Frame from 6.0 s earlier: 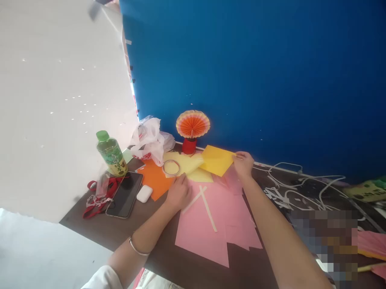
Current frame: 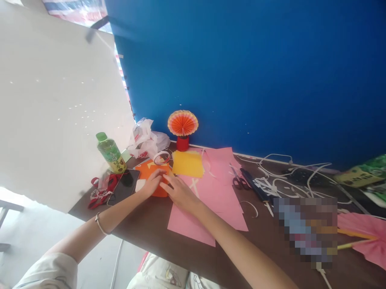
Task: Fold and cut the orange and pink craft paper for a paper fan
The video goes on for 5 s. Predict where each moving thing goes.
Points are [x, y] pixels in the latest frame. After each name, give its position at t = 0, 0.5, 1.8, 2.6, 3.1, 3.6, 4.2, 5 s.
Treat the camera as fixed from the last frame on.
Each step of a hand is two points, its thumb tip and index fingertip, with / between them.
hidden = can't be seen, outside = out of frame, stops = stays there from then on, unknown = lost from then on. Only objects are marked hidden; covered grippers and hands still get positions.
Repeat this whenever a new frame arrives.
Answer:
orange paper square: [159, 180] [178, 177] [198, 182] [199, 181] [199, 182] [198, 181] [198, 181] [196, 179]
left hand: [160, 178]/[166, 174] [171, 194]/[176, 188] [185, 194]/[187, 195] [184, 188]/[181, 190] [183, 187]/[180, 190] [184, 189]/[181, 190] [188, 195]/[194, 196] [197, 211]/[199, 195]
right hand: [172, 190]/[160, 185] [196, 189]/[189, 189] [208, 198]/[208, 202] [209, 196]/[211, 201] [208, 196]/[213, 203] [208, 195]/[213, 203] [208, 194]/[211, 201] [205, 200]/[200, 195]

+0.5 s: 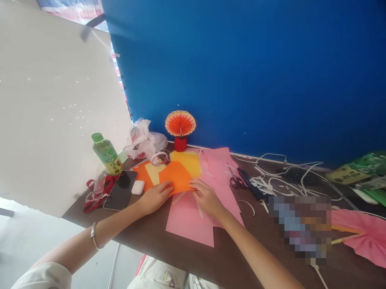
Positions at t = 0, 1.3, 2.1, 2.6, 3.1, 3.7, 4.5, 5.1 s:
orange paper square: [176, 177] [195, 182] stops
left hand: [169, 195]/[174, 188] [183, 194]/[185, 195] [182, 188]/[179, 190] [181, 188]/[178, 191] [181, 189]/[179, 191] [186, 195]/[192, 196] [195, 211]/[197, 195] [193, 211]/[197, 194]
right hand: [194, 189]/[187, 190] [206, 198]/[206, 201] [207, 195]/[209, 201] [206, 195]/[210, 202] [206, 195]/[211, 202] [205, 193]/[209, 201] [202, 199]/[198, 195] [211, 205]/[207, 199]

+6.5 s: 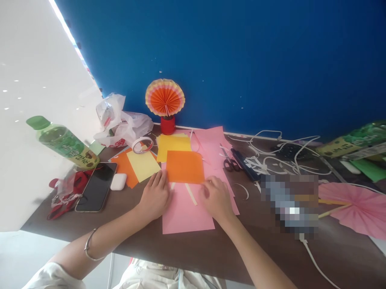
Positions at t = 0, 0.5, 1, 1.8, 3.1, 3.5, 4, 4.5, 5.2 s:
orange paper square: [185, 167] [185, 165] [202, 189] [186, 158] [190, 167] [191, 165] [192, 167] [193, 168] [190, 166]
left hand: [172, 191]/[170, 176] [173, 186]/[170, 167] [171, 175]/[167, 165] [166, 171]/[170, 164] [180, 181]/[186, 176] [182, 181]/[191, 180] [183, 182]/[190, 183] [180, 180]/[189, 181] [175, 175]/[184, 175]
right hand: [204, 186]/[201, 185] [203, 178]/[206, 179] unknown

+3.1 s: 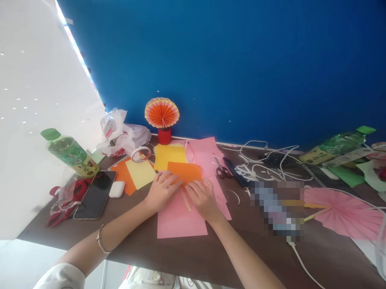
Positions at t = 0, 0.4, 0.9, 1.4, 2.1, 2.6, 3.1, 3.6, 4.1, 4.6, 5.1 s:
orange paper square: [184, 173] [186, 172] [186, 174] [187, 175] [184, 173] [181, 172] [184, 176] [194, 174] [189, 175] stops
left hand: [175, 187]/[181, 182] [177, 187]/[185, 186] [178, 188]/[185, 189] [175, 186]/[184, 187] [171, 182]/[179, 181] [173, 181]/[178, 181] [179, 189]/[176, 190] [172, 187]/[169, 190] [174, 185]/[178, 178] [177, 191]/[179, 189] [175, 188]/[174, 189]
right hand: [190, 189]/[186, 187] [192, 188]/[187, 188] [189, 192]/[187, 193] [191, 192]/[190, 196] [202, 190]/[202, 194] [197, 188]/[196, 182] [196, 189]/[190, 189] [211, 184]/[204, 184] [201, 189]/[195, 189] [194, 192]/[193, 194] [193, 190]/[194, 193]

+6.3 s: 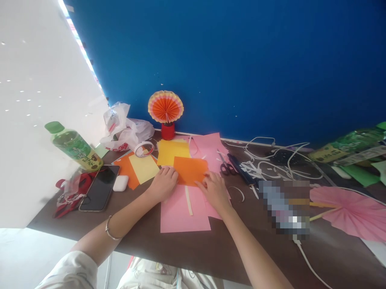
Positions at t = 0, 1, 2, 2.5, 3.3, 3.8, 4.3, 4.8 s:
orange paper square: [191, 171] [190, 171] [191, 171] [191, 171] [192, 172] [194, 174] [194, 174] [182, 165]
left hand: [176, 180]/[176, 177] [187, 195]/[190, 183] [188, 198]/[190, 184] [189, 200]/[190, 184] [184, 186]/[186, 186] [185, 186]/[186, 188] [184, 185]/[186, 186] [171, 173]/[175, 174]
right hand: [197, 181]/[204, 187] [202, 181]/[205, 182] [208, 183]/[207, 171] [204, 185]/[201, 185] [199, 187]/[193, 189] [195, 191]/[194, 193] [196, 190]/[197, 195] [210, 185]/[210, 192]

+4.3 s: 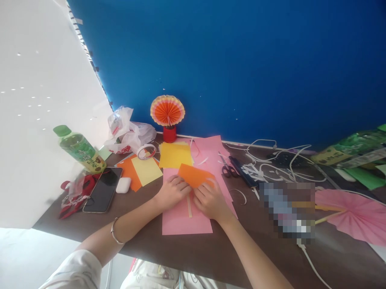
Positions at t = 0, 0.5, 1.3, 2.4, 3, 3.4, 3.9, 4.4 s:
orange paper square: [195, 177] [184, 167] [190, 174] [187, 173] [190, 176] [193, 175] [196, 171] [191, 169]
left hand: [186, 187]/[188, 188] [173, 175]/[177, 176] [183, 184]/[187, 183] [187, 188]/[187, 189] [185, 189]/[182, 190] [180, 188]/[179, 189] [178, 171]/[181, 178] [184, 175]/[186, 168]
right hand: [198, 193]/[199, 198] [212, 187]/[212, 194] [203, 190]/[198, 190] [199, 191]/[195, 193] [210, 188]/[202, 188] [217, 183]/[209, 184] [215, 185]/[209, 183] [199, 188]/[199, 185]

